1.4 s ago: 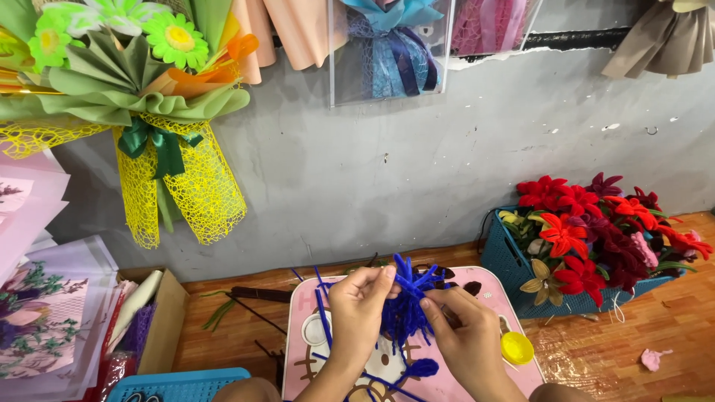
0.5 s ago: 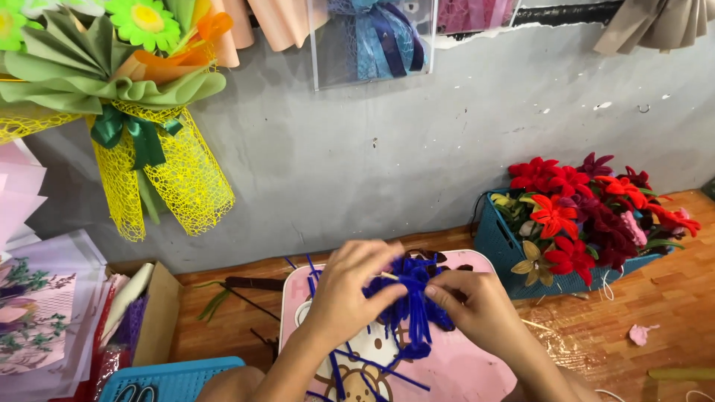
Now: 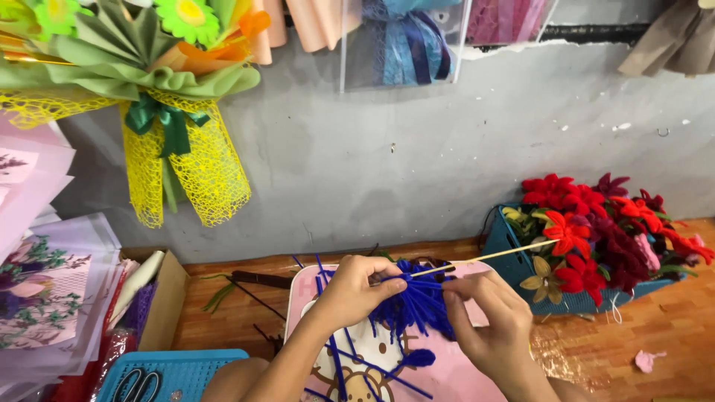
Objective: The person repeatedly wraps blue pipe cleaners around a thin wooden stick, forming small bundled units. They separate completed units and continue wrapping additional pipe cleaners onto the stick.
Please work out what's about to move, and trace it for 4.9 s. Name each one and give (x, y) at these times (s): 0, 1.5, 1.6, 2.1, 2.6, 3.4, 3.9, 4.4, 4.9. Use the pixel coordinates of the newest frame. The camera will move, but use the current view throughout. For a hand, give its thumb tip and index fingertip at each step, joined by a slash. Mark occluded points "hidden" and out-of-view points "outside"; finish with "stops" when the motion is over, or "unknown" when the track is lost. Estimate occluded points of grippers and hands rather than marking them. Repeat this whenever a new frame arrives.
thin wooden stick: (483, 258) (452, 242) (444, 266) (434, 269) (445, 273) (430, 277) (427, 278) (415, 292) (419, 295)
blue pipe cleaner bundle: (407, 281) (404, 278) (413, 279) (415, 281) (398, 276) (380, 268) (374, 261) (375, 258) (389, 264)
left hand: (407, 283)/(406, 282) (406, 281)/(401, 280) (411, 283)/(403, 277) (414, 285)/(411, 280) (396, 279)/(392, 285) (378, 269)/(372, 281) (372, 258)/(368, 271) (373, 254)/(374, 266) (389, 265)/(392, 264)
right hand: (450, 288)/(445, 291) (451, 271)/(440, 276) (425, 282)/(424, 279) (428, 285)/(421, 281) (435, 278)/(438, 285) (419, 295)/(415, 300) (417, 293)/(414, 303) (412, 294)/(419, 295) (421, 293)/(422, 297)

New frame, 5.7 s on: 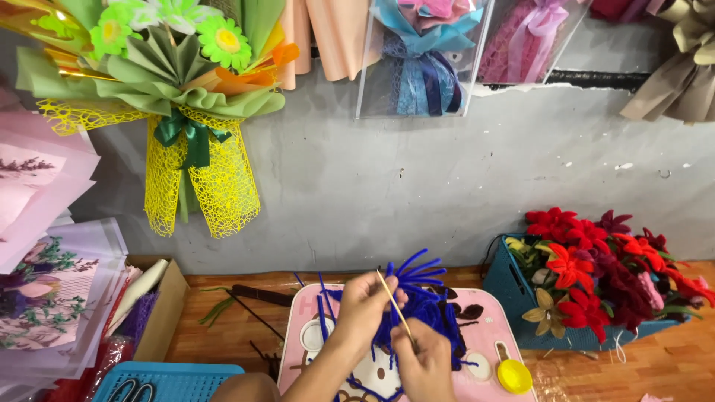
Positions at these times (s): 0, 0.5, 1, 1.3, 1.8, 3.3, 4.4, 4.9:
thin wooden stick: (402, 319) (434, 297) (412, 338) (404, 321) (422, 315) (451, 330) (475, 300) (429, 340)
blue pipe cleaner bundle: (397, 279) (393, 275) (391, 276) (388, 268) (392, 270) (358, 281) (395, 283) (406, 291)
left hand: (396, 279)/(399, 289) (393, 273)/(392, 290) (390, 275)/(387, 291) (387, 266)/(386, 285) (391, 269)/(391, 284) (362, 276)/(361, 281) (398, 285)/(393, 289) (410, 291)/(403, 300)
right hand: (398, 332)/(400, 353) (428, 306)/(418, 317) (409, 326)/(413, 340) (396, 329)/(401, 346) (411, 323)/(412, 345) (453, 335)/(453, 339) (458, 303)/(453, 329) (417, 316)/(421, 323)

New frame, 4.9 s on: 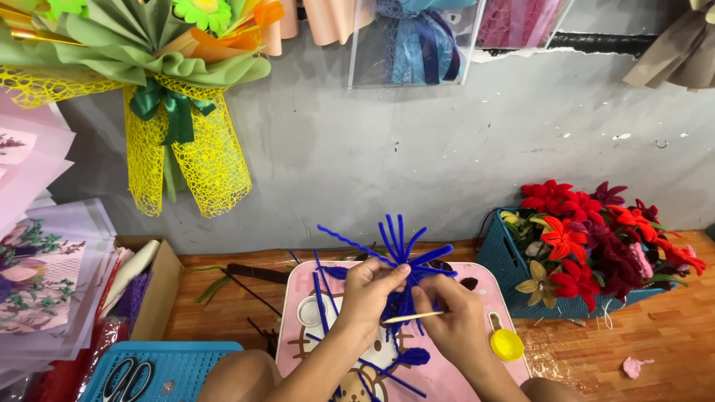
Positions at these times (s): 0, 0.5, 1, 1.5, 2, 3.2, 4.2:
thin wooden stick: (429, 314) (410, 317) (390, 320) (421, 281) (418, 295) (374, 307) (487, 241)
blue pipe cleaner bundle: (406, 266) (303, 200) (350, 224) (373, 242) (399, 260) (365, 238) (388, 255)
left hand: (409, 266)/(402, 275) (306, 196)/(308, 207) (352, 224)/(354, 230) (376, 240)/(379, 249) (400, 259)/(398, 270) (367, 236)/(371, 246) (389, 255)/(384, 263)
right hand: (417, 291)/(420, 298) (366, 355)/(360, 362) (381, 318)/(385, 323) (413, 288)/(411, 284) (425, 306)/(438, 316) (365, 330)/(365, 336) (465, 256)/(458, 268)

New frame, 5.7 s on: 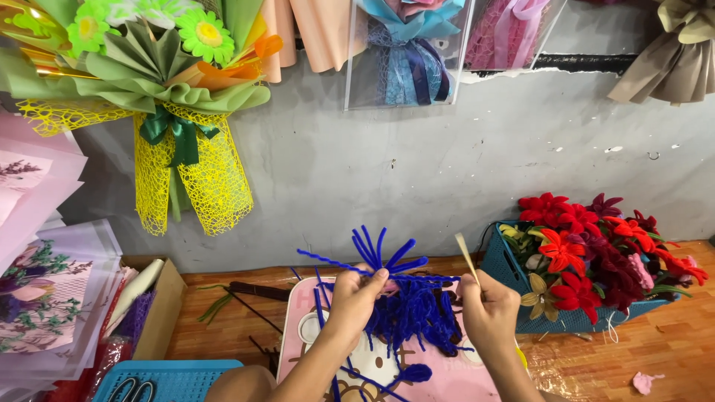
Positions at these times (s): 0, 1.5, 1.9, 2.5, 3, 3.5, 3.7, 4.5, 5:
thin wooden stick: (474, 274) (461, 286) (464, 289) (471, 297) (457, 300) (436, 303) (468, 289) (469, 289) (428, 273)
blue pipe cleaner bundle: (383, 272) (421, 287) (428, 287) (433, 286) (415, 297) (414, 301) (420, 295) (427, 311) (409, 276)
left hand: (385, 270)/(380, 288) (372, 260)/(388, 265) (352, 253)/(370, 256) (359, 256)/(353, 240) (386, 270)/(423, 273) (415, 298)/(426, 284) (414, 301)/(426, 285) (423, 352)/(447, 356) (407, 280)/(425, 273)
right hand: (471, 280)/(467, 307) (419, 289)/(430, 320) (428, 286)/(428, 322) (437, 284)/(426, 299) (417, 301)/(409, 321) (414, 313)/(424, 339) (434, 292)/(435, 300) (452, 275)/(465, 311) (422, 288)/(421, 317)

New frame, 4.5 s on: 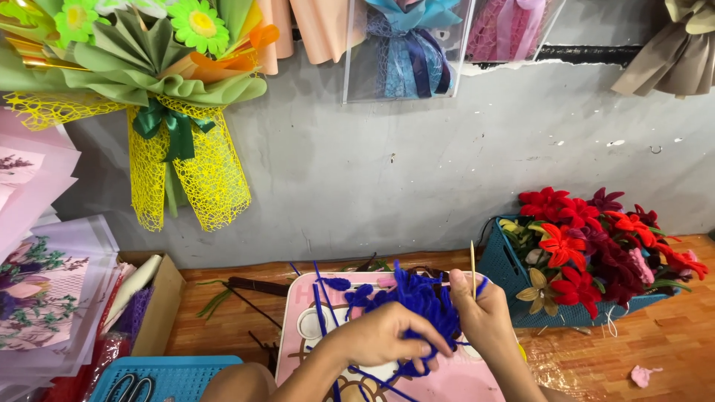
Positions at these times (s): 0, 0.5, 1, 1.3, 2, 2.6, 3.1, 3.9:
thin wooden stick: (474, 285) (431, 269) (458, 275) (449, 286) (469, 277) (446, 291) (486, 287) (480, 287)
blue pipe cleaner bundle: (430, 307) (412, 272) (415, 289) (412, 304) (421, 303) (416, 311) (420, 277) (398, 280)
left hand: (426, 349)/(451, 352) (411, 276)/(429, 268) (424, 302)/(432, 281) (436, 331)/(441, 322) (440, 326)/(450, 310) (436, 366)/(443, 365) (422, 285)/(422, 266) (407, 276)/(410, 279)
right hand: (455, 271)/(469, 307) (425, 284)/(424, 313) (440, 283)/(432, 285) (435, 291)/(435, 303) (439, 288)/(444, 296) (423, 309)/(413, 303) (439, 283)/(432, 276) (435, 287)/(434, 289)

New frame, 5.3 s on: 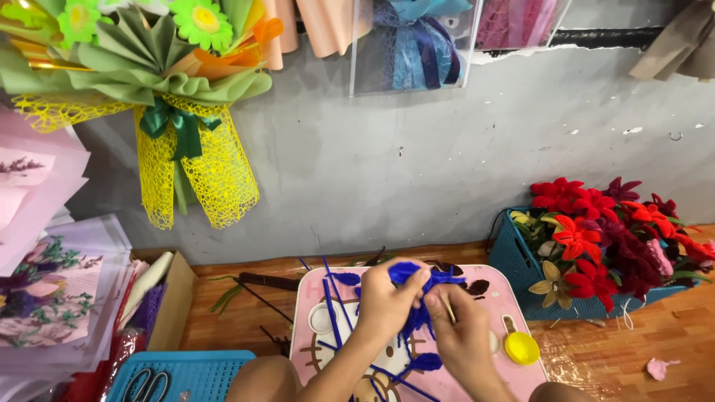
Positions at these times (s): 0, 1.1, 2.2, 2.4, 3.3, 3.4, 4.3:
thin wooden stick: (448, 308) hidden (428, 310) (430, 312) (430, 299) (401, 326) hidden
blue pipe cleaner bundle: (413, 275) (429, 293) (411, 293) (403, 290) hidden hidden hidden
left hand: (427, 270)/(428, 270) (435, 294)/(436, 291) (425, 277)/(417, 293) (415, 266)/(415, 288) (357, 265)/(359, 272) (355, 263)/(359, 271) (353, 259)/(352, 275)
right hand: (428, 298)/(424, 307) (445, 298)/(443, 297) (405, 306)/(397, 332) (402, 305)/(398, 332) (430, 333)/(443, 312) (417, 343)/(422, 329) (335, 382)/(345, 387)

